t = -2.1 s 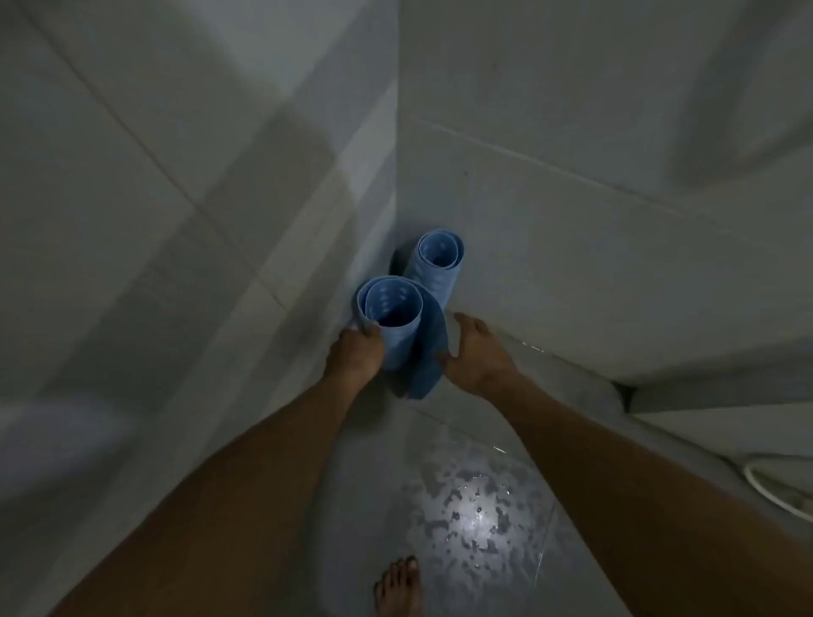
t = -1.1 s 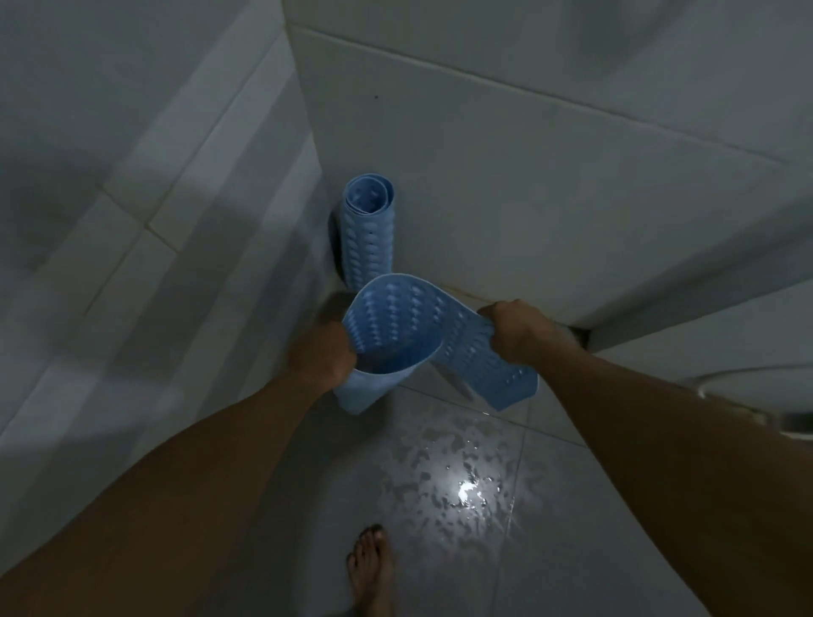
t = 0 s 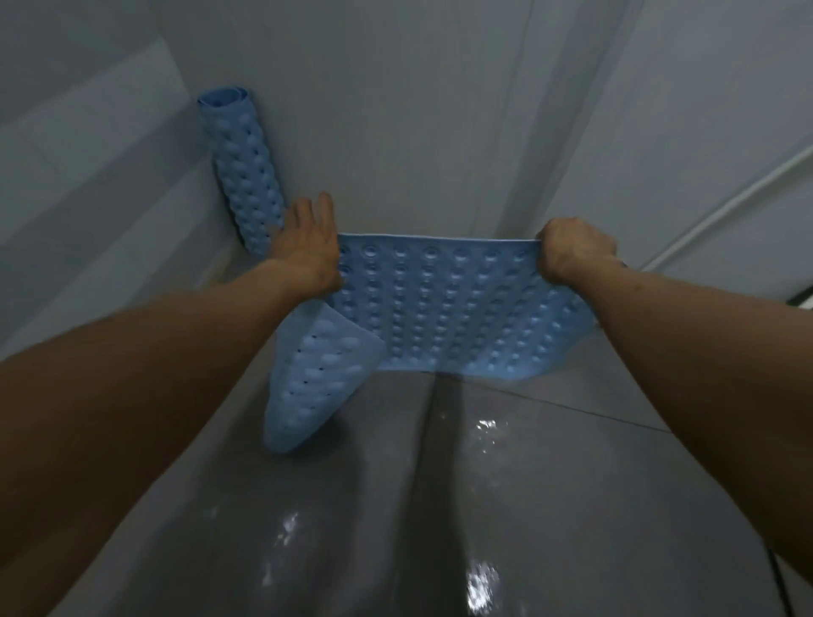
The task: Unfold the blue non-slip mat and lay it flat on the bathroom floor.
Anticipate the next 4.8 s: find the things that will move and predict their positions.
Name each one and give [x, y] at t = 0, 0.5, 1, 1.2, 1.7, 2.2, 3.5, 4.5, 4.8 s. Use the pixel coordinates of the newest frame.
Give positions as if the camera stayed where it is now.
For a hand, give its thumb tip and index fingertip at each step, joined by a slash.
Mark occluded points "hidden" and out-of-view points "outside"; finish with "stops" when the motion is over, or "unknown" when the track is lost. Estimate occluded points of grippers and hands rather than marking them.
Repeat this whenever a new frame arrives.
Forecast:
blue non-slip mat: [413, 309] [402, 316] [433, 300] [456, 305] [453, 440] [436, 455] [453, 418] [444, 411] [444, 411]
right hand: [551, 257]/[549, 241] [572, 285]/[571, 270] [661, 239]/[654, 227] [682, 275]/[662, 249] [633, 501]/[639, 495] [577, 547]/[578, 531] [479, 416]/[497, 390] [475, 411]/[491, 387] [436, 376]/[449, 353]

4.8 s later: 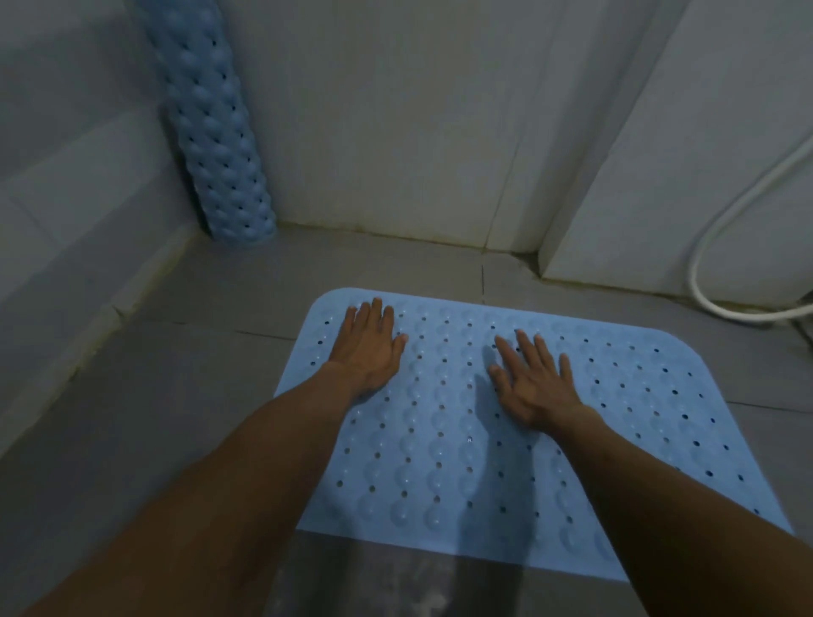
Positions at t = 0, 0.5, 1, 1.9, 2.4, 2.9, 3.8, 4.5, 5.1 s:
left hand: [401, 332]/[386, 302] [408, 322]/[396, 292] [401, 316]/[389, 297] [418, 324]/[403, 293] [572, 356]/[548, 322] [583, 358]/[556, 329] [585, 362]/[555, 330] [500, 410]/[474, 376] [482, 417]/[460, 378]
right hand: [492, 362]/[501, 334] [425, 321]/[443, 297] [427, 321]/[452, 296] [461, 324]/[477, 305] [615, 364]/[628, 340] [616, 361]/[626, 337] [612, 362]/[627, 335] [549, 407]/[562, 373] [514, 425]/[524, 388]

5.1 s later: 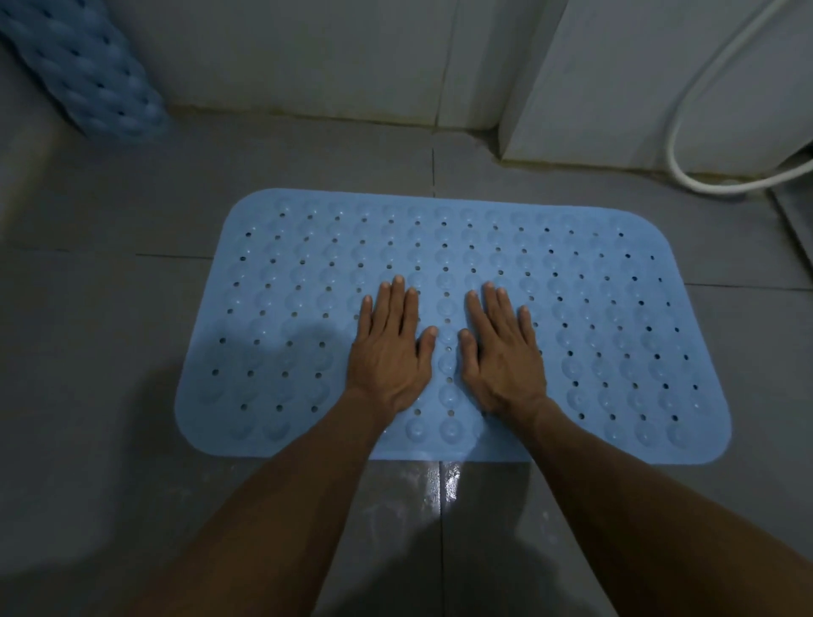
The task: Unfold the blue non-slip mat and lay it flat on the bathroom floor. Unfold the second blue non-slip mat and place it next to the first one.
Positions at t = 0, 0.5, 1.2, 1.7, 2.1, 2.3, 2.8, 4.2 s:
blue non-slip mat: [86, 66] [86, 66] [86, 66] [86, 66] [86, 66] outside outside [413, 138]
left hand: [430, 327]/[408, 286] [430, 330]/[409, 295] [351, 299]/[334, 252] outside outside outside outside outside
right hand: [466, 331]/[478, 291] [466, 331]/[481, 292] [442, 286]/[450, 254] outside outside outside outside [731, 37]/outside

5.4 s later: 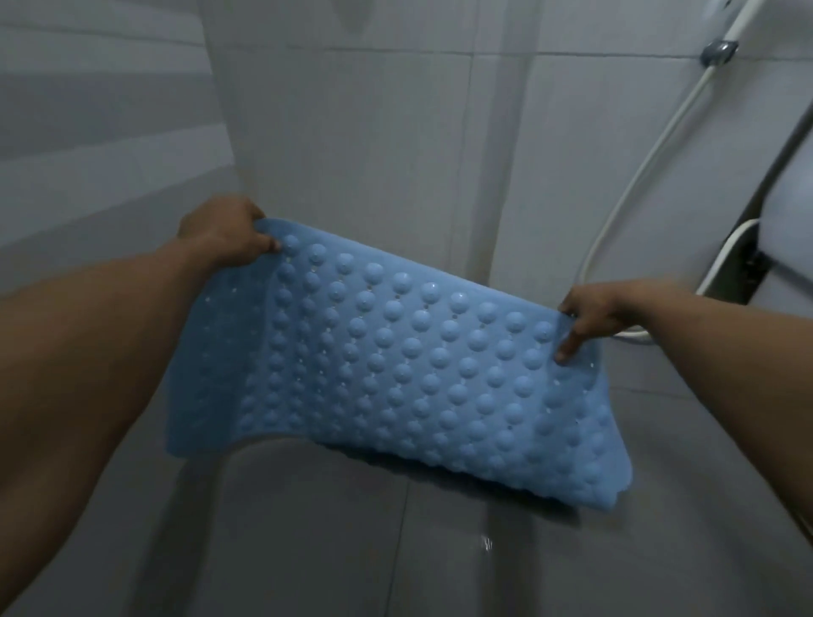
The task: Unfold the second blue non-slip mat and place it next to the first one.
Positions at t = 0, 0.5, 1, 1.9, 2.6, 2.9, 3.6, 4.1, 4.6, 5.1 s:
blue non-slip mat: [394, 363] [390, 332] [414, 558] [420, 599] outside outside [430, 612] stops
right hand: [561, 367]/[567, 349] [563, 294]/[576, 280] [576, 446]/[597, 427] [501, 504]/[516, 467] [501, 523]/[515, 483] [498, 519]/[513, 480] [419, 513]/[439, 472] [353, 492]/[380, 458] stops

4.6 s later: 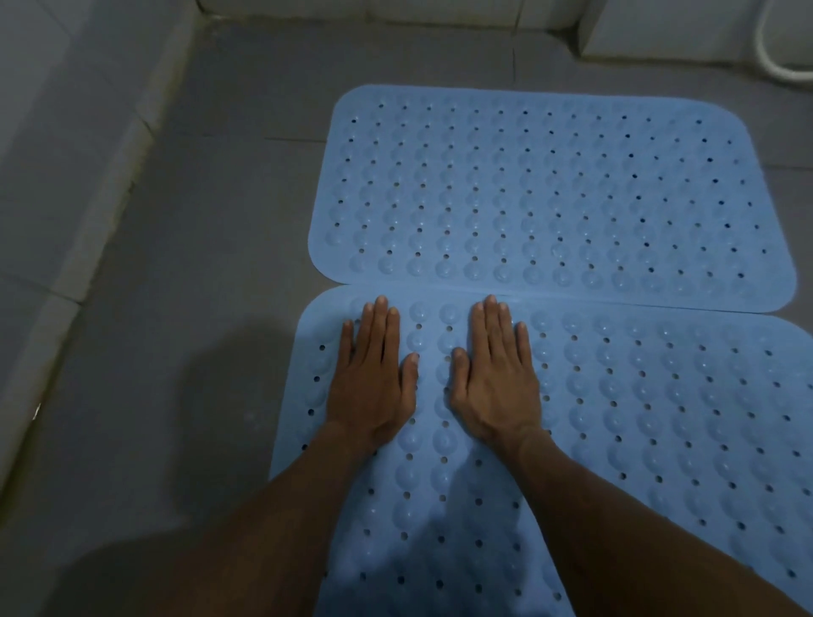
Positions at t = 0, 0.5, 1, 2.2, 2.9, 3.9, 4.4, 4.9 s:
left hand: [407, 357]/[387, 314] [409, 355]/[390, 309] [536, 370]/[501, 330] [659, 369]/[633, 322] [562, 438]/[532, 389] [513, 479]/[485, 422] [539, 493]/[475, 411] unknown
right hand: [461, 349]/[485, 306] [462, 349]/[485, 306] [613, 364]/[623, 318] [715, 369]/[730, 325] [639, 434]/[655, 381] [562, 493]/[584, 434] [647, 489]/[647, 410] unknown

